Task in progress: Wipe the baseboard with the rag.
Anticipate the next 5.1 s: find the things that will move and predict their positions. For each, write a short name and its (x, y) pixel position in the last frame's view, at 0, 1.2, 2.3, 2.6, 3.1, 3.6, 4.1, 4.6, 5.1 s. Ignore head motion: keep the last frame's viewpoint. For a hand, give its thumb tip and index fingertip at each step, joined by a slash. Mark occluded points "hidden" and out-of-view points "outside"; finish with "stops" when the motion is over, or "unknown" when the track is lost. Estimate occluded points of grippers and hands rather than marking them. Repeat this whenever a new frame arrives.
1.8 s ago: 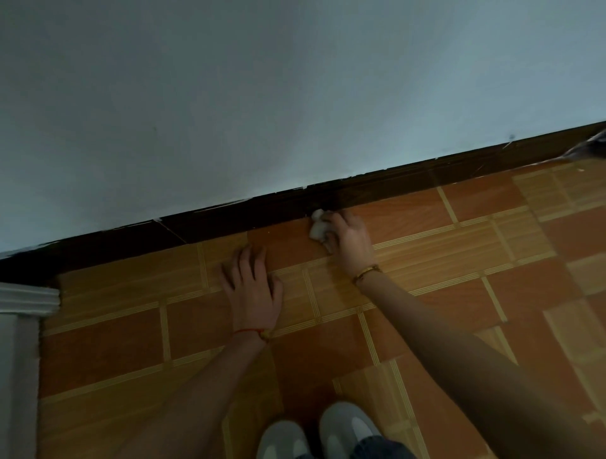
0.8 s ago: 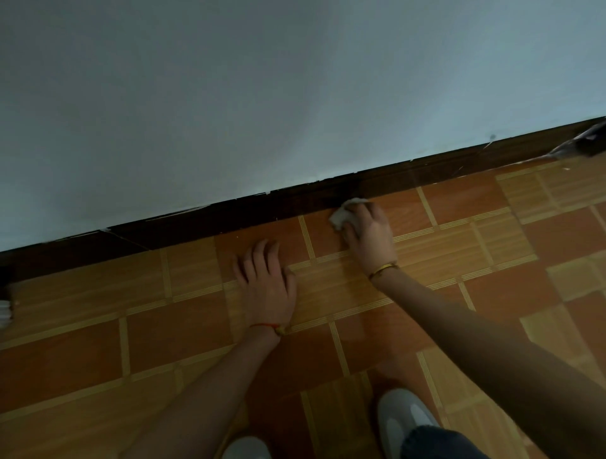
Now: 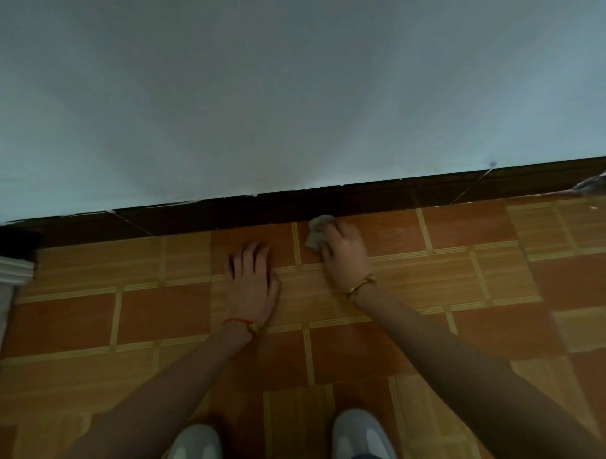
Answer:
crumpled gray rag: (320, 232) (389, 217) (328, 211) (341, 225) (374, 223) (325, 236) (344, 230) (333, 210) (315, 210)
left hand: (271, 270)/(263, 249) (291, 265)/(285, 243) stops
right hand: (328, 245)/(323, 226) (390, 224)/(398, 211) (332, 215)/(335, 205) (351, 208)/(356, 199) (358, 240)/(363, 225) (328, 241)/(334, 227) (343, 234)/(353, 220) (330, 211)/(344, 201) (314, 211)/(323, 200)

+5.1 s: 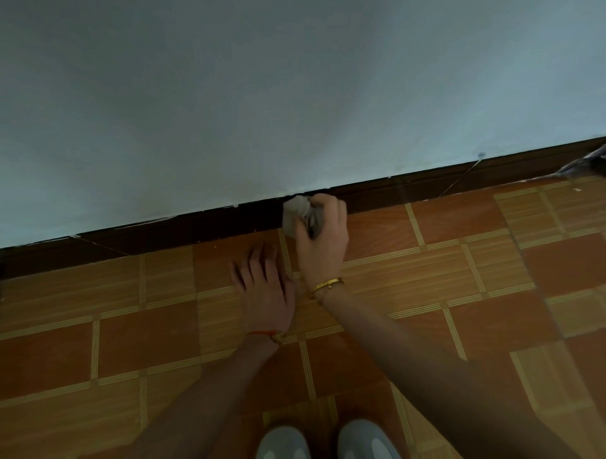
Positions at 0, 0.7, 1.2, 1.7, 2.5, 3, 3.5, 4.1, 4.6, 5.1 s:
crumpled gray rag: (301, 216) (323, 213) (340, 211) (414, 193) (388, 204) (439, 188) (420, 210) (397, 223) (393, 221) (373, 223)
left hand: (282, 274)/(270, 250) (282, 275)/(270, 250) (299, 272)/(295, 246) (335, 260)/(332, 239) (336, 261)/(332, 238) (337, 260)/(334, 239) (338, 268)/(332, 238) (346, 264)/(333, 240) stops
right hand: (301, 217)/(309, 204) (327, 214)/(335, 200) (343, 211)/(352, 199) (413, 189)/(431, 183) (391, 208)/(400, 194) (441, 188)/(457, 177) (422, 220)/(423, 203) (400, 230)/(406, 213) (397, 232)/(395, 214) (373, 232)/(378, 212)

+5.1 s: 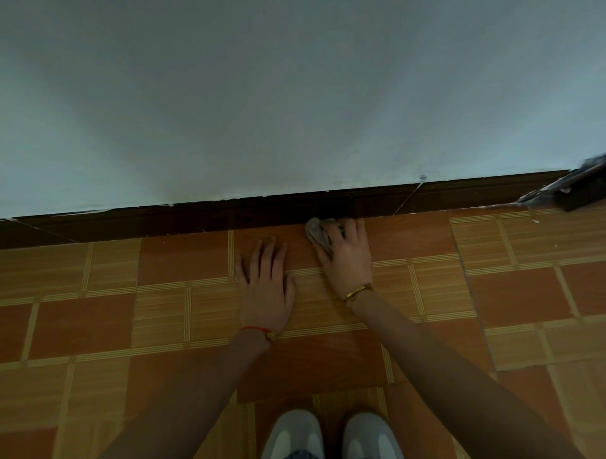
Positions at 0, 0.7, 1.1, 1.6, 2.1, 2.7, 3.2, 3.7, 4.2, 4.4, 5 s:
crumpled gray rag: (321, 234) (364, 230) (406, 224) (380, 238) (380, 207) (377, 208) (410, 206) (445, 199) (500, 191) (458, 197) (504, 193)
left hand: (289, 274)/(281, 246) (288, 274)/(280, 247) (290, 271)/(281, 247) (336, 261)/(332, 238) (334, 263)/(331, 237) (334, 263)/(330, 238) (333, 263)/(331, 237) (334, 263)/(331, 238) (334, 263)/(332, 239) (336, 264)/(332, 239) (350, 271)/(338, 245)
right hand: (320, 243)/(327, 223) (360, 242)/(370, 222) (405, 236)/(419, 222) (382, 249)/(386, 231) (375, 208)/(394, 197) (374, 211)/(391, 200) (406, 206)/(426, 196) (440, 200)/(459, 190) (496, 191)/(518, 185) (451, 198)/(472, 187) (497, 200)/(520, 187)

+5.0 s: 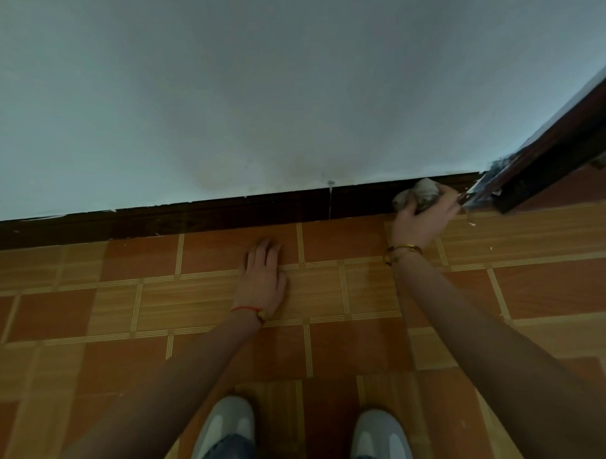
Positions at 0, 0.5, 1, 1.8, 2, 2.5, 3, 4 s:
crumpled gray rag: (419, 195) (334, 228) (337, 229) (364, 229) (396, 223) (435, 215) (420, 206) (454, 191)
left hand: (279, 269)/(276, 246) (299, 262)/(296, 240) (324, 260)/(317, 238) (324, 259)/(319, 238) (323, 258)/(319, 238) (323, 257)/(319, 237) (331, 258)/(330, 237) (332, 261)/(329, 240)
right hand: (413, 202)/(433, 188) (341, 237)/(341, 217) (343, 240)/(344, 221) (369, 237)/(371, 220) (399, 229)/(406, 215) (437, 221)/(453, 215) (421, 203)/(435, 202) (451, 185)/(471, 181)

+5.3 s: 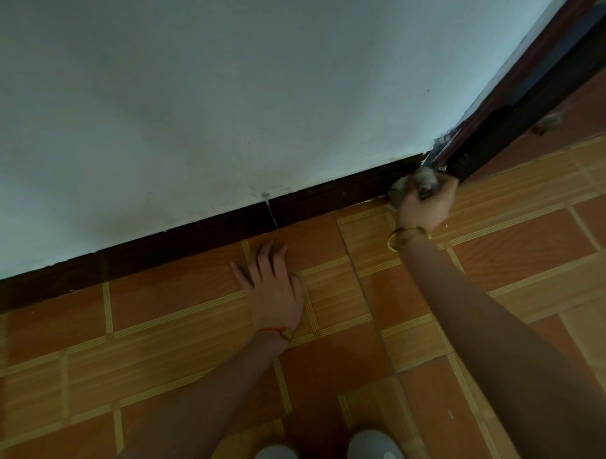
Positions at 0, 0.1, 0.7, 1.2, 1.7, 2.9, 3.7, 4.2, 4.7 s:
crumpled gray rag: (416, 185) (422, 183) (395, 180) (301, 214) (391, 202) (290, 246) (304, 234) (330, 223) (316, 229)
left hand: (288, 273)/(282, 250) (288, 273)/(282, 250) (287, 274)/(282, 250) (289, 273)/(280, 251) (289, 274)/(282, 251) (273, 282)/(267, 260) (251, 293)/(246, 269) stops
right hand: (415, 188)/(431, 177) (421, 188)/(438, 176) (391, 179)/(406, 173) (303, 223)/(304, 206) (392, 211)/(404, 194) (302, 257)/(298, 237) (312, 244)/(308, 220) (338, 236)/(339, 213) (329, 239)/(326, 219)

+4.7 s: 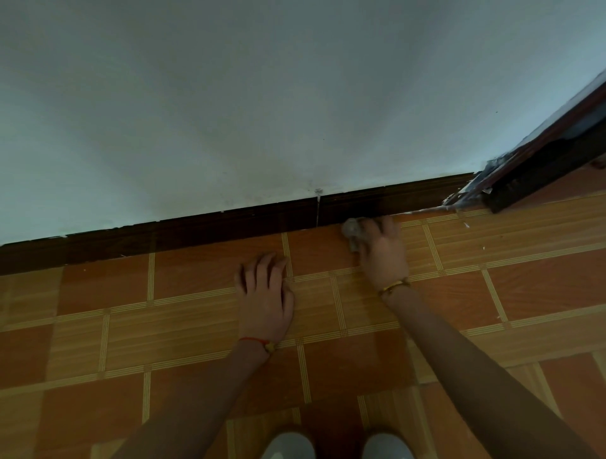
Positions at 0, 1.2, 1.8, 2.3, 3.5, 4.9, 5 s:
crumpled gray rag: (354, 233) (327, 215) (384, 207) (407, 203) (357, 210) (326, 224) (332, 222)
right hand: (366, 244)/(364, 224) (327, 216)/(338, 203) (378, 206)/(395, 194) (403, 204)/(419, 193) (355, 209)/(371, 198) (324, 229)/(338, 217) (333, 230)/(345, 215)

